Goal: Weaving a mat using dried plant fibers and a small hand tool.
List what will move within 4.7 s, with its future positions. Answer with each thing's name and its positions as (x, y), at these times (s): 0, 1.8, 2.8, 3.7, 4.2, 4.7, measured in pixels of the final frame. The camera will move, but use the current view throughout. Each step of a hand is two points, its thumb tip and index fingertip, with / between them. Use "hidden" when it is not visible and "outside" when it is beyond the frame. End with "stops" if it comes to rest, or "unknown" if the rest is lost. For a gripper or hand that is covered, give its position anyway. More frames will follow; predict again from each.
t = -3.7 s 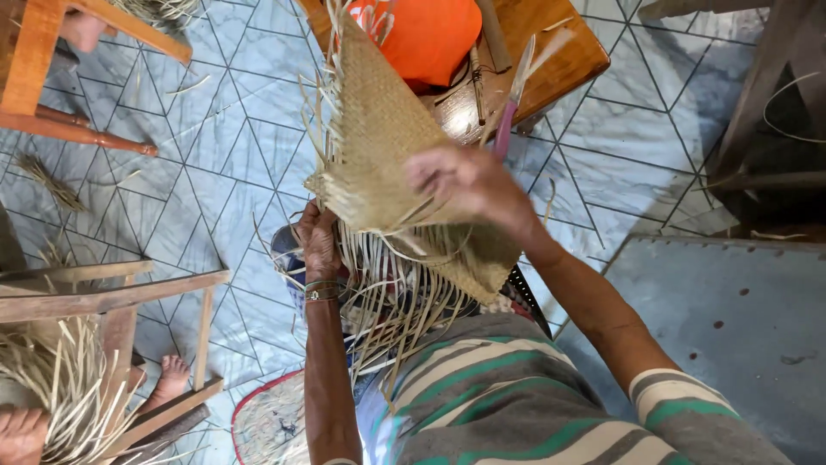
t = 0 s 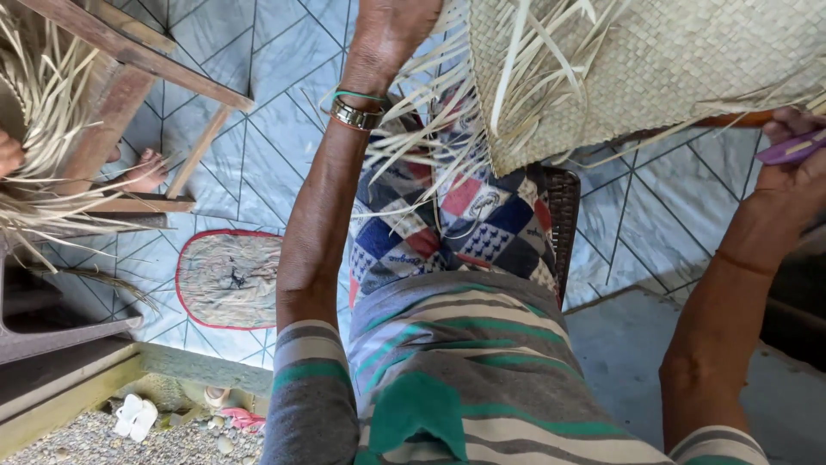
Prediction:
woven straw mat: hidden (455, 181) (476, 159) (496, 166) (463, 181) (411, 177)
knife with purple handle: (790, 150) hidden (476, 196) stops
small stick-like tool with pale end: hidden hidden hidden (759, 79) (628, 118) (507, 153)
right hand: outside/(819, 119) (607, 232)/(613, 216) (645, 107)/(649, 101) (755, 94)/(753, 91) (805, 51)/(808, 44) (513, 157)/(507, 132)

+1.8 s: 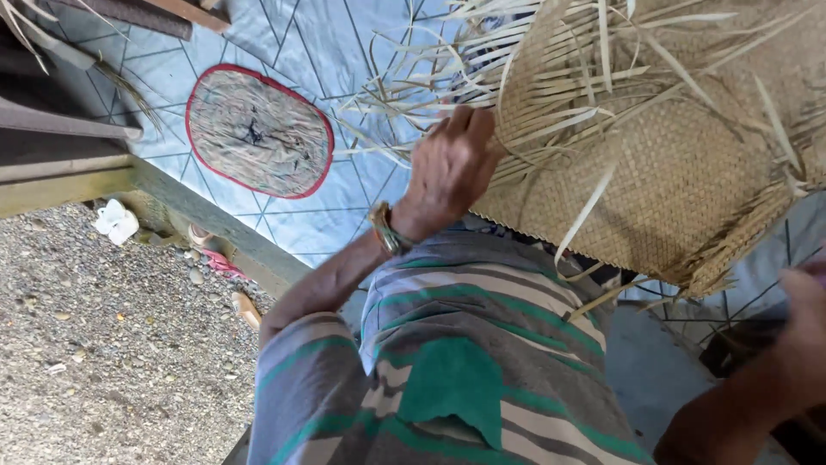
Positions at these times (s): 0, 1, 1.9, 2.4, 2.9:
woven straw mat: (645, 142) (642, 129) (649, 145) (620, 147) (587, 118)
small stick-like tool with pale end: hidden hidden outside (792, 148) (642, 135)
left hand: (491, 142)/(487, 124) (473, 160)/(472, 159) (476, 171)/(475, 164) (459, 177)/(461, 164) (441, 159)/(437, 151)
right hand: (761, 259)/(786, 246) outside outside outside (672, 143)/(686, 112)

